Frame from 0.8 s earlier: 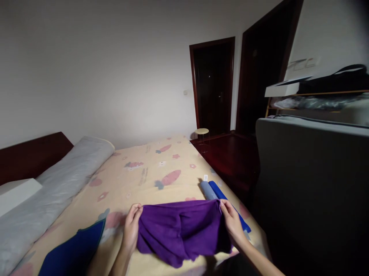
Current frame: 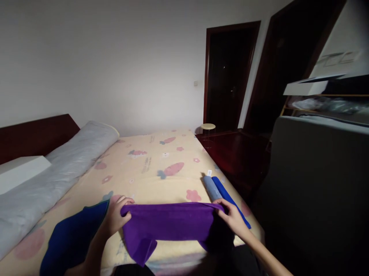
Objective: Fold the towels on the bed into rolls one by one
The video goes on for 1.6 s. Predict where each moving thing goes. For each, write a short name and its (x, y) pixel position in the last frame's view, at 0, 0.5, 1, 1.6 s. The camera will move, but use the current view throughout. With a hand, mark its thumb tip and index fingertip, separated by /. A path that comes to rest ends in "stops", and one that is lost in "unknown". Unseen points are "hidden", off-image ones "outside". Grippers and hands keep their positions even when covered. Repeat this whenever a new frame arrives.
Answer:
left hand: (128, 212)/(134, 205) (120, 211)/(121, 214) (112, 208)/(112, 213) (99, 204)/(99, 212)
right hand: (215, 208)/(214, 208) (220, 206)/(214, 203) (221, 201)/(218, 198) (224, 198)/(226, 201)

